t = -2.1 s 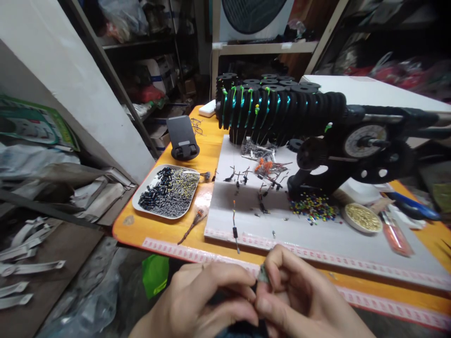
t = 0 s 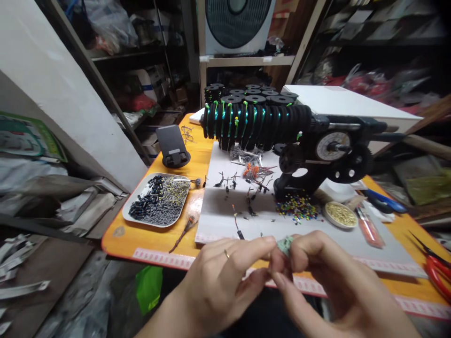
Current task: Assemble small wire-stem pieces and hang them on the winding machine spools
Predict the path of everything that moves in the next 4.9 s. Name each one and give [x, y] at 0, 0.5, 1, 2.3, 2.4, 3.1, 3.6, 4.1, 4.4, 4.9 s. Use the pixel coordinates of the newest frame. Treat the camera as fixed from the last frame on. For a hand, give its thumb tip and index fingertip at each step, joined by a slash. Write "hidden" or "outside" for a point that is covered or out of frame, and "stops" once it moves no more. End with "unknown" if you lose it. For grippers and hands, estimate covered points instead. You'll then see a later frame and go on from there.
thin stem piece with black sleeve and orange bead: [239, 231] [223, 233] [217, 232] [222, 221] [222, 221] [215, 223] [222, 223] [217, 230] stops
left hand: [261, 272]/[275, 247] [243, 267]/[248, 277] [230, 262]/[235, 273] [230, 242]/[230, 250] [228, 242]/[229, 251] [231, 255]/[234, 255] [227, 244]/[223, 249] [223, 256]/[223, 262] [230, 257]/[239, 244] [228, 255]/[232, 259]
right hand: [285, 273]/[301, 282] [278, 273]/[289, 284] [275, 281]/[269, 289] [244, 253]/[236, 249] [243, 253]/[234, 254] [244, 252]/[235, 259] [240, 249]/[231, 252] [243, 250]/[242, 256] [244, 249]/[242, 258] [243, 250]/[240, 262]

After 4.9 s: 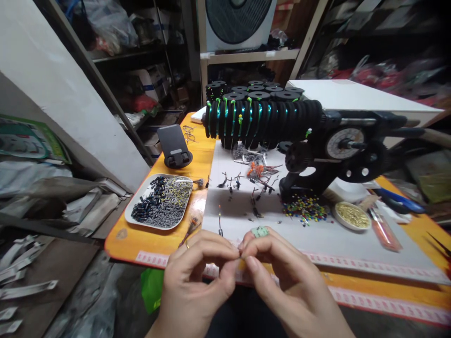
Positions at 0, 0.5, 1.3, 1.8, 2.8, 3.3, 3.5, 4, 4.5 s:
thin stem piece with black sleeve and orange bead: [221, 231] [225, 230] [229, 236] [222, 233] [216, 217] stops
left hand: [233, 260]/[238, 266] [242, 264]/[239, 264] [235, 261]/[233, 263] [237, 264]/[230, 271] [208, 236]/[211, 240] [201, 237]/[205, 240] stops
right hand: [249, 256]/[246, 269] [247, 260]/[243, 271] [253, 272]/[238, 263] [251, 267]/[247, 275] [238, 241]/[237, 250] [233, 246]/[236, 250] [231, 245]/[234, 250] [240, 246]/[241, 252] [241, 248]/[243, 253]

